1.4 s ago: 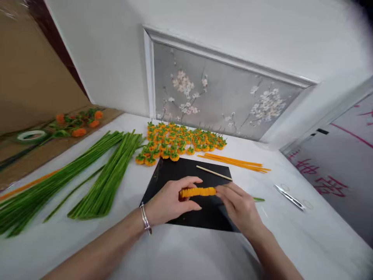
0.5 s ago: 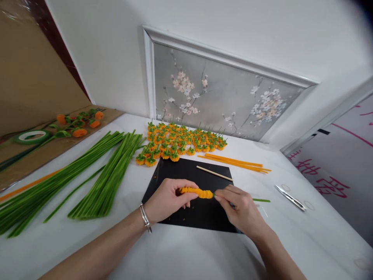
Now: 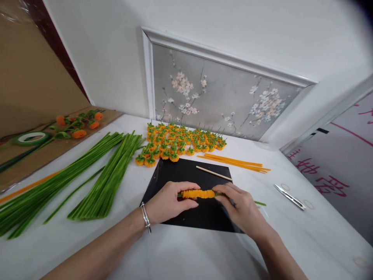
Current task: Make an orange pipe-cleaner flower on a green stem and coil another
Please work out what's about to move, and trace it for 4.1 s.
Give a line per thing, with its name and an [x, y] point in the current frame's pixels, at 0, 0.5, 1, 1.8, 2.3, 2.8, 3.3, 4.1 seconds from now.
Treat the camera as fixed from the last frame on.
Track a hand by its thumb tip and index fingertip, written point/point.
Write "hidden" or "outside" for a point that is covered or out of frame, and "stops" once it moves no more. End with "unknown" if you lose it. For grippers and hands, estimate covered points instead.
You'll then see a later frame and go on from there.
orange pipe-cleaner flower on green stem: [200, 194] [200, 197] [200, 199] [192, 205] [202, 205] [202, 196] [205, 196] [205, 196]
left hand: [197, 203]/[201, 190] [200, 201]/[199, 212] [201, 203]/[199, 214] [199, 183]/[208, 200] [203, 212]/[209, 207] [204, 213]/[205, 192] [208, 214]/[207, 203] [200, 204]/[199, 202]
right hand: [219, 195]/[212, 192] [219, 193]/[211, 189] [216, 195]/[206, 198] [214, 197]/[203, 199] [221, 192]/[213, 193] [233, 187]/[225, 177] [230, 188]/[222, 184] [234, 185]/[227, 181]

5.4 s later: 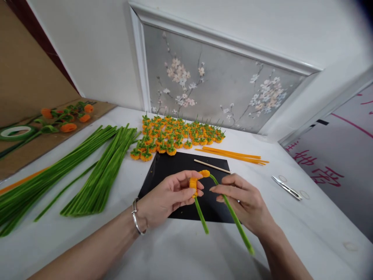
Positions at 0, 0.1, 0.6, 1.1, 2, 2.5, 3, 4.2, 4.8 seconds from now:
orange pipe-cleaner flower on green stem: [196, 182] [196, 182] [194, 178] [192, 173] [195, 178] [192, 176] [198, 181] [197, 180] [194, 187]
left hand: [199, 190]/[201, 177] [200, 191]/[201, 179] [197, 181]/[198, 172] [194, 177]/[192, 166] [192, 178]/[196, 161] [193, 177]/[193, 166] [197, 182]/[198, 170] [196, 181]/[197, 174] [200, 191]/[198, 177]
right hand: [221, 194]/[213, 192] [225, 192]/[218, 188] [216, 198]/[211, 205] [212, 196]/[207, 202] [206, 202]/[203, 208] [207, 208]/[195, 204] [202, 208]/[197, 207] [204, 207]/[197, 204] [211, 208]/[206, 205]

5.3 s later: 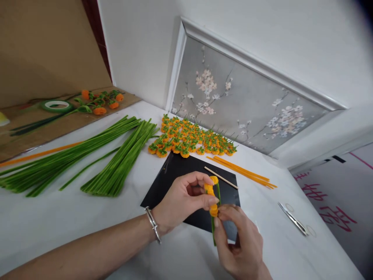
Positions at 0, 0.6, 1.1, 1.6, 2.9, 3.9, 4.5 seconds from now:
left hand: [221, 201]/[213, 187] [219, 197]/[213, 184] [219, 198]/[213, 185] [217, 196]/[217, 187] [218, 192]/[212, 192] stops
right hand: [220, 222]/[218, 214] [223, 219]/[220, 207] [222, 223]/[215, 210] [223, 213]/[216, 204] [218, 216]/[211, 201] [217, 216]/[211, 202] [222, 213]/[210, 199]

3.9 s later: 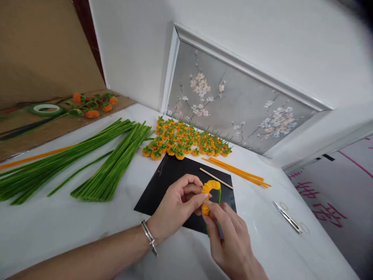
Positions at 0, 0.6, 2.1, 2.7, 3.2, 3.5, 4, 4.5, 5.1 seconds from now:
orange pipe-cleaner flower on green stem: [207, 191] [208, 190] [216, 213] [209, 222] [201, 223] [198, 213] [192, 208] [197, 210] [205, 198]
left hand: [211, 194]/[203, 189] [209, 193]/[205, 190] [217, 210]/[213, 200] [222, 210]/[213, 230] [214, 214]/[214, 224] [214, 198]/[209, 215] [210, 190]/[198, 217] [206, 185]/[197, 221] [207, 200]/[211, 191]
right hand: [210, 218]/[204, 204] [216, 215]/[204, 202] [220, 197]/[216, 199] [213, 196]/[210, 198] [231, 189]/[227, 194] [232, 190]/[229, 194] [239, 189]/[236, 193] [213, 204]/[203, 200] [216, 199]/[215, 211]

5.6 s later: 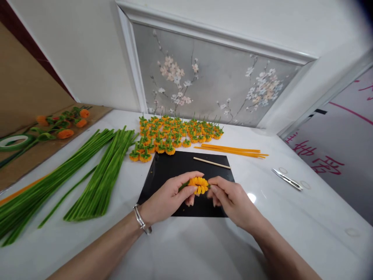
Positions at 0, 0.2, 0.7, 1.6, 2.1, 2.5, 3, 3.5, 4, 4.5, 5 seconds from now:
orange pipe-cleaner flower on green stem: [199, 186] [199, 188] [195, 192] [200, 193] [201, 193] [201, 192] [199, 195] [199, 192] [203, 190] [204, 194] [200, 193]
left hand: [197, 187]/[203, 175] [198, 187]/[205, 176] [206, 202]/[206, 186] [192, 181]/[199, 180] [196, 194]/[195, 190] [197, 203]/[201, 176] [205, 206]/[206, 191] [204, 202]/[204, 188] [197, 180]/[203, 177] [198, 200]/[204, 190] [202, 206]/[208, 190]
right hand: [212, 185]/[206, 189] [210, 188]/[205, 192] [208, 194]/[199, 193] [211, 195]/[209, 196] [212, 191]/[209, 192] [211, 190]/[208, 191] [210, 194]/[209, 196] [210, 194]/[210, 195] [212, 192]/[209, 192] [213, 193]/[212, 202] [210, 194]/[209, 201]

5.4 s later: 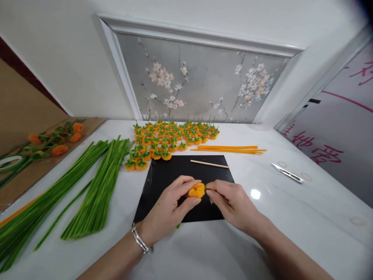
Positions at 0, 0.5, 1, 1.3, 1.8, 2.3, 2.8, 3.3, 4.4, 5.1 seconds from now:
orange pipe-cleaner flower on green stem: [197, 191] [196, 188] [197, 194] [197, 198] [197, 198] [197, 194] [197, 192] [204, 196] stops
left hand: [198, 197]/[205, 185] [194, 187]/[200, 190] [198, 188]/[199, 186] [199, 191]/[201, 190] [199, 193]/[202, 192] [191, 185]/[199, 186] [182, 177]/[195, 183] [206, 204]/[209, 190] [209, 211]/[214, 191] [205, 207]/[206, 179]
right hand: [211, 191]/[206, 195] [207, 194]/[202, 199] [207, 193]/[200, 194] [211, 196]/[197, 198] [211, 199]/[200, 205] [212, 201]/[202, 203] [216, 200]/[205, 202] [218, 193]/[211, 196] [220, 193]/[214, 195] [223, 199]/[218, 201]

